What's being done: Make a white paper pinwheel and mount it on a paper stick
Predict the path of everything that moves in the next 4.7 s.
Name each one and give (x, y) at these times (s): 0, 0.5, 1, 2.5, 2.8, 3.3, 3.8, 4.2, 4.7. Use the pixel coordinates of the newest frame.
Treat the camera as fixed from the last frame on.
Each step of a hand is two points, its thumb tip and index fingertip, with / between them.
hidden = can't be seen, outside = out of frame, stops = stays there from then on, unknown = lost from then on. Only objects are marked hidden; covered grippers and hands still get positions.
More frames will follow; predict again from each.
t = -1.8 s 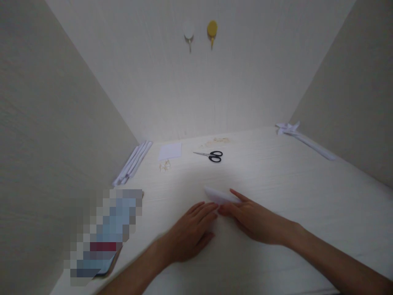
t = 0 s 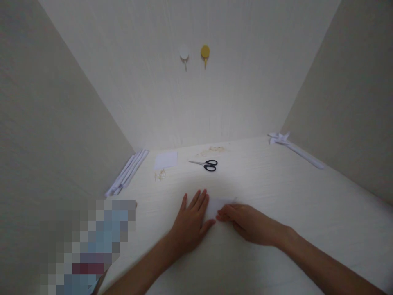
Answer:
folded white paper triangle: (214, 207) (219, 200) (217, 211) (216, 198) (216, 203) (217, 197) (213, 203) (209, 203) (205, 202)
left hand: (214, 221)/(211, 197) (215, 236)/(218, 206) (215, 235)/(218, 206) (217, 238)/(219, 209) (217, 239)/(218, 209) (218, 240)/(218, 210) (212, 224)/(209, 207) (209, 215)/(211, 198) (197, 203)/(201, 194)
right hand: (229, 222)/(219, 222) (238, 207)/(226, 206) (220, 224)/(211, 199) (220, 198)/(217, 180) (219, 207)/(210, 191) (219, 200)/(215, 179) (219, 206)/(212, 193) (215, 215)/(210, 196) unknown

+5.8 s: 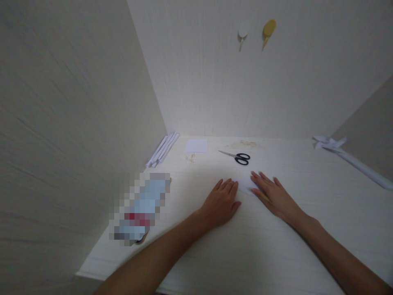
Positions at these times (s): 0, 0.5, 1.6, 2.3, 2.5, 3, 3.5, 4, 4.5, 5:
folded white paper triangle: (243, 184) (242, 189) (237, 190) (229, 188) (231, 186) (229, 189) (232, 195) (239, 192) (228, 182) (228, 182)
left hand: (240, 203)/(239, 185) (242, 202)/(240, 186) (237, 197)/(237, 183) (220, 190)/(218, 173) (219, 188)/(215, 170) (218, 186)/(217, 179) (225, 189)/(220, 186) (240, 197)/(236, 196) (233, 191)/(228, 193) (230, 189)/(228, 185)
right hand: (252, 190)/(249, 178) (243, 198)/(239, 178) (243, 203)/(238, 183) (243, 202)/(236, 183) (243, 203)/(238, 183) (243, 203)/(236, 191) (245, 200)/(238, 190) (246, 192)/(249, 196) (254, 175)/(252, 177) (241, 157)/(242, 157)

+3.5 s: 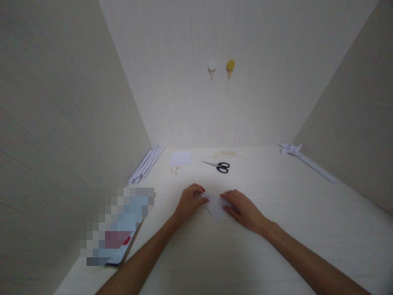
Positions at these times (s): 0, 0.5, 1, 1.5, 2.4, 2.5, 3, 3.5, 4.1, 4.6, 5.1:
folded white paper triangle: (214, 204) (220, 200) (209, 192) (208, 191) (217, 198) (217, 199) (218, 186) (216, 186) (217, 185) (199, 174) (200, 174)
black-handled scissors: (217, 166) (217, 166) (217, 166) (216, 166) (235, 181) (234, 182) (241, 181) (241, 188) (240, 186) (233, 187) (227, 196)
left hand: (207, 199)/(203, 196) (219, 204)/(217, 204) (213, 200)/(210, 202) (210, 198)/(209, 194) (218, 199)/(215, 202) (221, 198)/(218, 201) (220, 195)/(221, 195) (218, 192)/(220, 198) (219, 192)/(220, 195) (206, 181)/(205, 182) (205, 181)/(207, 180)
right hand: (225, 207)/(219, 198) (224, 199)/(228, 203) (231, 183)/(231, 184) (222, 166)/(223, 167) (223, 192)/(226, 193) (221, 191)/(224, 192) (225, 188)/(228, 190) (222, 191)/(225, 197) (222, 191)/(224, 196) (229, 199)/(238, 197) (228, 203)/(240, 202)

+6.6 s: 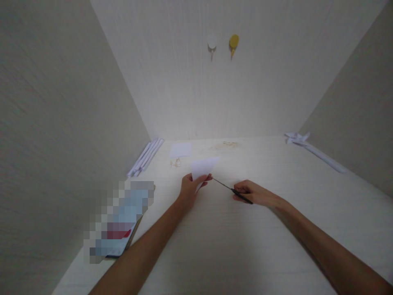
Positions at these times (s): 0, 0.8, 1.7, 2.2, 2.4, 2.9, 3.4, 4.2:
right hand: (231, 198)/(244, 198) (238, 201)/(248, 203) (239, 201)/(249, 202) (237, 201)/(250, 203) (238, 201)/(250, 203) (238, 200)/(250, 202) (237, 200)/(250, 202) (233, 200)/(245, 204)

